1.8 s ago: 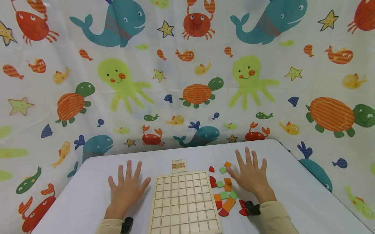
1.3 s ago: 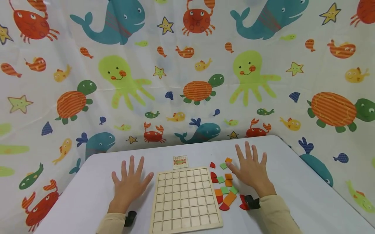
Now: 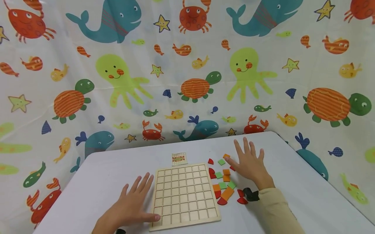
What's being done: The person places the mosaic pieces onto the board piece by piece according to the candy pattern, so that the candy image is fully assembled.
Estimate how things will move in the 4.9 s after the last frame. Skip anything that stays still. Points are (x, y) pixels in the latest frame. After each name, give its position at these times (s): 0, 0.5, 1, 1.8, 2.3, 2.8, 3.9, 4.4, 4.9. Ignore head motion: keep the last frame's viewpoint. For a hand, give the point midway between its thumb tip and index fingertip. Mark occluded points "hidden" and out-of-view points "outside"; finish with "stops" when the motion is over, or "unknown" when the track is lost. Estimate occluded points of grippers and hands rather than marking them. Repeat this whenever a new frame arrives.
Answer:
red quarter-circle mosaic piece: (232, 168) (232, 168) (232, 168) (235, 162) (229, 159) (208, 152) (170, 164) (162, 176) (160, 183)
left hand: (154, 196) (155, 207) stops
right hand: (229, 151) (224, 149) (229, 163) (230, 167) (224, 159) (205, 152) (167, 166) (159, 177) (158, 184)

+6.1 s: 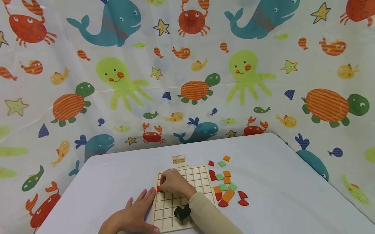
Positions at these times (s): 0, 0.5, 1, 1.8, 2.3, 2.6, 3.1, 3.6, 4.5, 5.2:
orange square mosaic piece: (227, 158) (227, 158) (227, 158) (227, 158) (224, 157) (224, 158) (224, 158) (225, 156) (195, 157) (162, 179)
right hand: (158, 188) (173, 166) (207, 145) (222, 156) (223, 159) (223, 160) (223, 160) (222, 159) (191, 157) (158, 179)

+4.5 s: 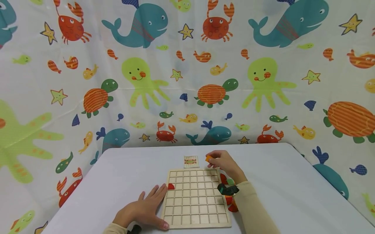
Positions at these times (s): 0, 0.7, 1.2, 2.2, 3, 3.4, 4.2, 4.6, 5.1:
orange square mosaic piece: (209, 159) (176, 177) (172, 190) (170, 193) stops
right hand: (205, 159) (172, 177) (168, 188) (168, 193) (173, 183) (187, 167) (215, 158) (220, 161) (218, 168)

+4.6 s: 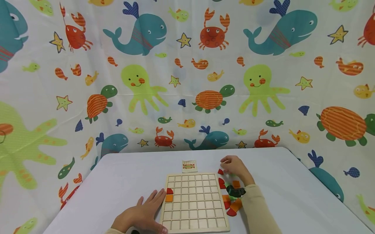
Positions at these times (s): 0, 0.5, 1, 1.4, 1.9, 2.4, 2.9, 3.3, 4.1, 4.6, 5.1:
red quarter-circle mosaic piece: (220, 172) (220, 172) (221, 172) (222, 170) (219, 169) (210, 165) (203, 165) (198, 169) (186, 180) (178, 188) (171, 198)
right hand: (218, 165) (216, 171) (217, 173) (218, 172) (216, 169) (208, 165) (201, 165) (196, 169) (183, 181) (175, 189) (170, 196)

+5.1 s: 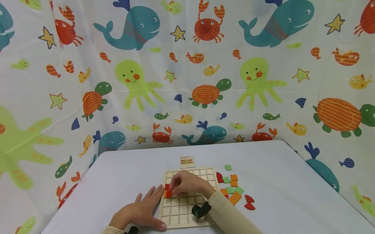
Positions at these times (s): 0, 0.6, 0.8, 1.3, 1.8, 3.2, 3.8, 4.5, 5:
red quarter-circle mosaic piece: (169, 194) (167, 200) stops
right hand: (168, 193) (166, 198) (165, 199) (165, 199) (164, 200) (201, 159) (215, 171) (215, 175) (214, 171)

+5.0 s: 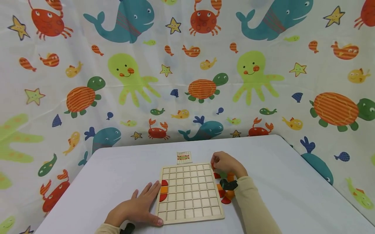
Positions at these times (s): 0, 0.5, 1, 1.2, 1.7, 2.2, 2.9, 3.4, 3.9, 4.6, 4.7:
red quarter-circle mosaic piece: (214, 165) (209, 157) (201, 158) (197, 159) (190, 169) (175, 181) (171, 186) stops
right hand: (211, 167) (205, 159) (198, 159) (194, 160) (186, 169) (171, 180) (166, 186) (165, 187) (165, 188) (169, 179) (172, 176)

